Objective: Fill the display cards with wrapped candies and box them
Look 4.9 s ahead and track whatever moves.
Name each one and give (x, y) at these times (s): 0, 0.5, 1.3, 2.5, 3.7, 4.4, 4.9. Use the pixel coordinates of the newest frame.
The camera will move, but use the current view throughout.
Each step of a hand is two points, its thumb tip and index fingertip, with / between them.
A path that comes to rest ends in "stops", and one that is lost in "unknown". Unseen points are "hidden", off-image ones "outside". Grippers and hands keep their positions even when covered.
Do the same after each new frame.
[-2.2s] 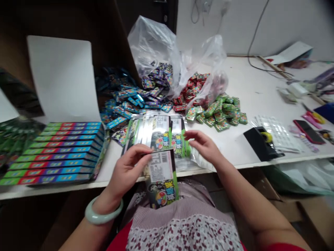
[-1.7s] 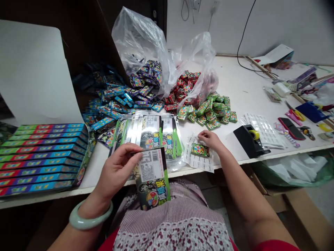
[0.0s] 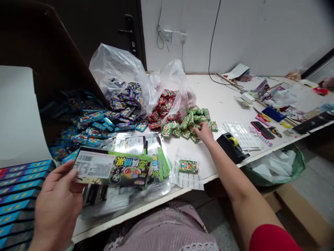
black and green display card sleeve: (112, 169) (115, 170) (124, 173) (119, 174) (131, 175) (115, 172) (99, 174)
green wrapped candy: (195, 135) (190, 134) (184, 139) (185, 137) (153, 165) hidden hidden
red wrapped candy: (154, 125) (154, 125) (154, 125) (154, 125) (154, 125) (154, 125) (151, 118)
left hand: (80, 163)/(74, 162) (96, 176)/(85, 169) (128, 185)/(131, 158) (128, 183)/(126, 155) (133, 194)/(131, 160) (121, 185)/(111, 158) (106, 186)/(92, 160)
right hand: (194, 128)/(197, 125) (195, 137)/(195, 135) (188, 144)/(188, 138) (187, 145)/(185, 133) (158, 172)/(142, 159) (143, 148)/(138, 143) (154, 123)/(153, 122)

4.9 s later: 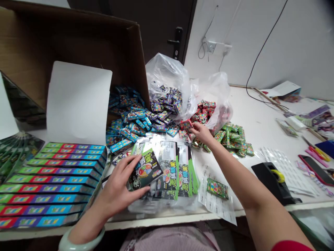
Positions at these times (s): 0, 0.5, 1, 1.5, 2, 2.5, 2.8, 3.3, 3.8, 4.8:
black and green display card sleeve: (143, 171) (157, 175) (156, 176) (139, 174) (136, 172) (143, 178) (143, 179) (151, 180) (154, 183) (159, 183)
red wrapped candy: (186, 125) (187, 152) (171, 166) hidden hidden hidden hidden hidden hidden hidden
purple wrapped candy: hidden hidden hidden (167, 121) (176, 129) (182, 156) (181, 159) (185, 165) (180, 178) hidden
left hand: (145, 184)/(141, 157) (158, 188)/(156, 160) (159, 192)/(155, 162) (141, 185)/(137, 158) (140, 184)/(134, 157) (147, 190)/(144, 162) (146, 191)/(143, 163) (151, 196)/(152, 165) (155, 203)/(155, 168) (161, 201)/(159, 167)
right hand: (189, 131)/(188, 130) (189, 156)/(194, 143) (172, 168)/(171, 157) (167, 124)/(164, 123) (176, 133)/(177, 132) (191, 151)/(193, 149) (189, 167)/(191, 162) (183, 179)/(180, 155) (188, 191)/(171, 172) (176, 196)/(167, 162)

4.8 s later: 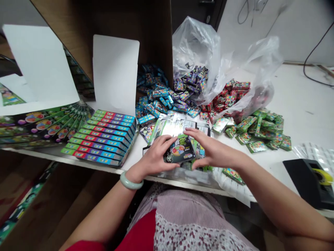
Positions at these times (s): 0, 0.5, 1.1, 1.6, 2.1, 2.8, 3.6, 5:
black and green display card sleeve: (177, 151) (163, 142) (154, 139) (177, 147) (180, 150) (189, 182) (187, 186) hidden
blue wrapped candy: (194, 112) (192, 111) (195, 104) (209, 127) (193, 141) hidden hidden hidden
left hand: (177, 166)/(178, 137) (166, 155)/(164, 130) (158, 150)/(155, 126) (175, 160)/(176, 134) (181, 163)/(181, 137) (182, 170)/(180, 152) (184, 159)/(182, 159) unknown
right hand: (192, 163)/(186, 133) (196, 115)/(193, 115) (196, 106)/(194, 104) (211, 132)/(216, 116) (195, 147)/(194, 136) (203, 164)/(205, 155) (196, 160)/(198, 159) (228, 148)/(226, 147)

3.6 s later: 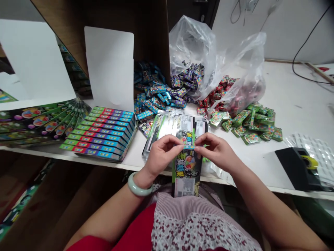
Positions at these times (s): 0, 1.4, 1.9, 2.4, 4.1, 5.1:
black and green display card sleeve: (187, 172) hidden hidden hidden (154, 151) (114, 134)
right hand: (195, 148)/(197, 148) (224, 140)/(223, 139) (222, 139)/(227, 139) (230, 136)/(231, 141) (152, 152)/(150, 158) (121, 131)/(131, 132)

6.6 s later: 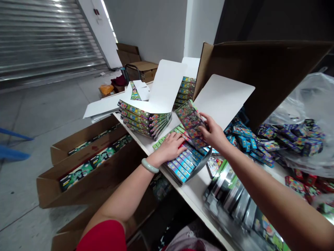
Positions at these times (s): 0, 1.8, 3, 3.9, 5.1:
black and green display card sleeve: (192, 125) (198, 131) stops
black and green display card sleeve: hidden (270, 212) outside outside outside
left hand: (187, 148)/(186, 143) (267, 211)/(264, 202) (322, 224)/(323, 207) (304, 228)/(285, 202) outside/(311, 250)
right hand: (199, 128)/(198, 115) (293, 216)/(279, 200) outside outside outside

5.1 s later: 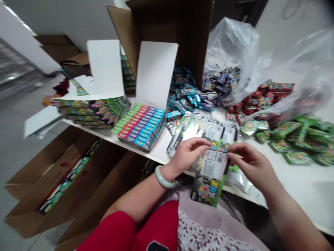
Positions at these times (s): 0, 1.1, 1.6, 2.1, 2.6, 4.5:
black and green display card sleeve: (210, 176) (217, 170) (222, 170) (221, 170) (221, 170) (214, 171)
left hand: (212, 149)/(211, 145) (212, 148)/(211, 148) (215, 147)/(215, 147) (214, 147)/(214, 146) (215, 147)/(213, 146) (217, 154)/(222, 149)
right hand: (228, 156)/(229, 151) (239, 155)/(236, 147) (250, 158)/(250, 154) (251, 158)/(250, 158) (254, 159)/(251, 159) (215, 147)/(217, 149)

